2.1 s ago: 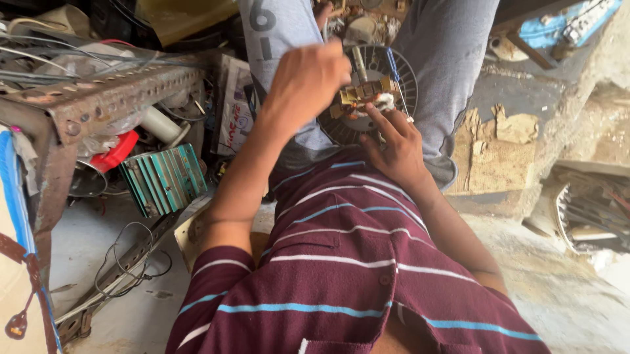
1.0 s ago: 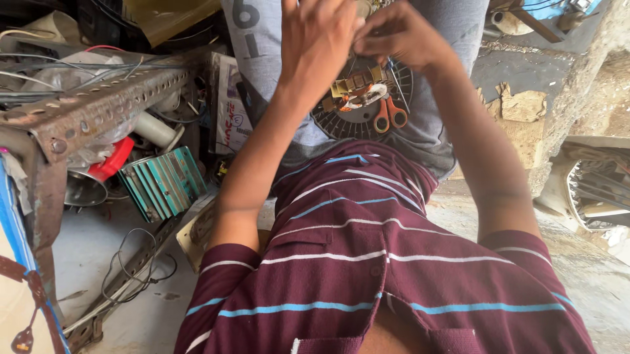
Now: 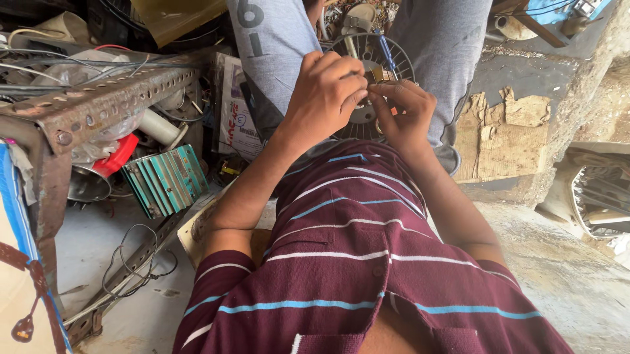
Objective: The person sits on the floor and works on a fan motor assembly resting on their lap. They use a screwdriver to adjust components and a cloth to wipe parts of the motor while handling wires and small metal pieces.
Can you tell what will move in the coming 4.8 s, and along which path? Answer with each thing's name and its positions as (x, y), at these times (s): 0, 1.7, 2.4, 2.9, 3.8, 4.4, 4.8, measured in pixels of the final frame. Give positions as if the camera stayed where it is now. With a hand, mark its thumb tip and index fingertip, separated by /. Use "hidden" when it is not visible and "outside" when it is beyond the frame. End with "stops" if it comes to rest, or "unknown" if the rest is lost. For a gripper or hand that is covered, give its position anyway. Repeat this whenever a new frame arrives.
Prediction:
fan motor stator with metal shaft: (372, 77) (361, 88) (361, 92) (376, 91) (361, 90) (364, 88) (375, 84)
left hand: (368, 92)/(364, 86) (357, 35)/(356, 37) (341, 39)/(331, 39) (367, 65)/(361, 65) (371, 20)/(370, 21) (358, 136)/(349, 131) (374, 120)/(373, 101)
right hand: (373, 93)/(373, 86) (359, 47)/(354, 39) (363, 127)/(363, 105) (371, 50)/(367, 45) (363, 39)/(358, 26) (362, 118)/(369, 106) (371, 57)/(369, 52)

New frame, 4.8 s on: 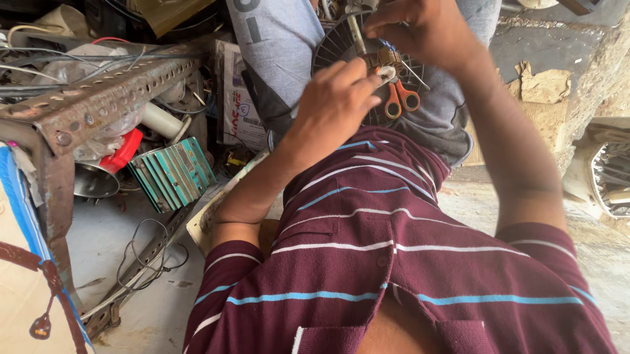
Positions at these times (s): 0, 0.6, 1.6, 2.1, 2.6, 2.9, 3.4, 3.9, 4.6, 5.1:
fan motor stator with metal shaft: (379, 65) (368, 73) (380, 74) (371, 75) (381, 76) (367, 76) (375, 89) (383, 102) (380, 76) (370, 66)
left hand: (380, 103)/(378, 83) (382, 130)/(380, 117) (365, 51)/(362, 51) (340, 70)/(335, 71) (370, 45)/(364, 47) (370, 134)/(363, 138) unknown
right hand: (375, 36)/(373, 30) (382, 43)/(376, 39) (376, 31)/(368, 20) (373, 107)/(373, 93) (377, 27)/(373, 20) (394, 57)/(394, 51) (374, 106)/(376, 99) (412, 92)/(423, 79) (451, 50)/(412, 86) (421, 15)/(403, 73)

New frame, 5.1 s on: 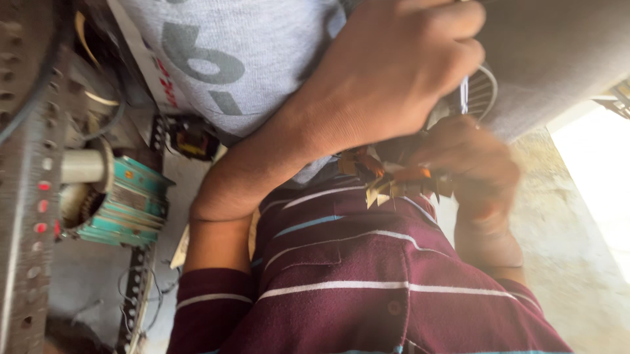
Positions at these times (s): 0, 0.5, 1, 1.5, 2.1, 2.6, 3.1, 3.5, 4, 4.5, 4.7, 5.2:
fan motor stator with metal shaft: (396, 179) (385, 132) (381, 73) (383, 47) (398, 44) (392, 30) (394, 15) (397, 26) (397, 73) (398, 81) (412, 93) (404, 111)
left hand: (444, 70)/(438, 72) (423, 40)/(408, 40) (420, 1)/outside outside outside outside outside outside outside outside (429, 108)/(416, 114) (375, 174)/(366, 169)
right hand: (495, 201)/(435, 157) outside outside outside outside outside outside outside outside (405, 11)/(404, 0) (432, 35)/(428, 21) (419, 100)/(415, 106)

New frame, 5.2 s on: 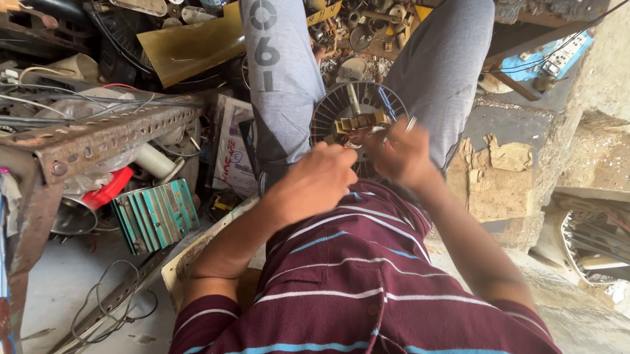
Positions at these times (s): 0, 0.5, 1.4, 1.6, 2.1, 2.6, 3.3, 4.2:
fan motor stator with metal shaft: (361, 125) (359, 131) (360, 130) (360, 129) (358, 130) (367, 126) (360, 129) (374, 126)
left hand: (354, 177)/(346, 173) (363, 59)/(354, 56) (352, 89)/(344, 86) (350, 102)/(341, 92) (392, 44)/(378, 37) (341, 149)/(335, 155) (339, 112)/(335, 106) (374, 154)/(366, 155)
right hand: (374, 136)/(369, 129) (377, 98)/(391, 99) (362, 161)/(361, 137) (359, 165)/(354, 141) (358, 91)/(358, 77) (366, 158)/(365, 145) (365, 157)/(371, 149) (377, 111)/(370, 106)

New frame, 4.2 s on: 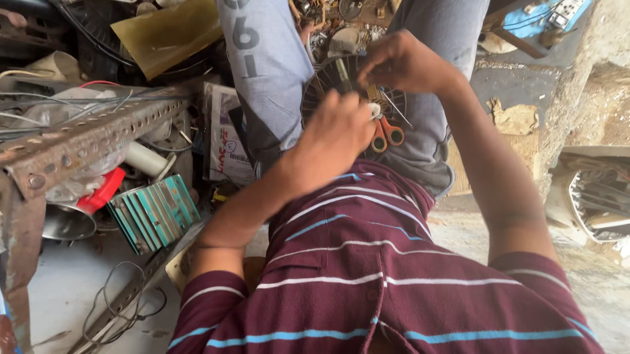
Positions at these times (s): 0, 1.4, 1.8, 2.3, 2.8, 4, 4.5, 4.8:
fan motor stator with metal shaft: (368, 100) (354, 103) (356, 111) (359, 103) (365, 109) (354, 109) (372, 111) (355, 109)
left hand: (369, 131)/(361, 132) (339, 78)/(330, 77) (373, 25)/(363, 15) (334, 96)/(326, 102) (371, 46)/(363, 48) (342, 70)/(335, 61) (367, 96)/(362, 88) (348, 168)/(339, 167)
right hand: (370, 83)/(363, 79) (360, 143)/(359, 123) (355, 62)/(347, 51) (364, 133)/(359, 119) (362, 64)/(359, 59) (360, 145)/(362, 128) (362, 78)/(354, 71) (372, 129)/(362, 123)

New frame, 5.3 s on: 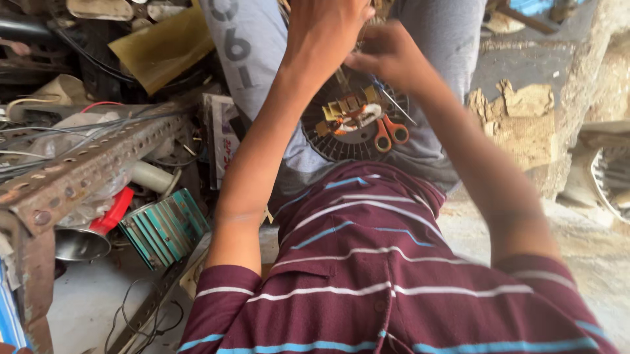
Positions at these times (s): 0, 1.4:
left hand: (368, 8)/(357, 9) (357, 164)/(348, 165)
right hand: (350, 59)/(352, 45) (388, 80)/(395, 76)

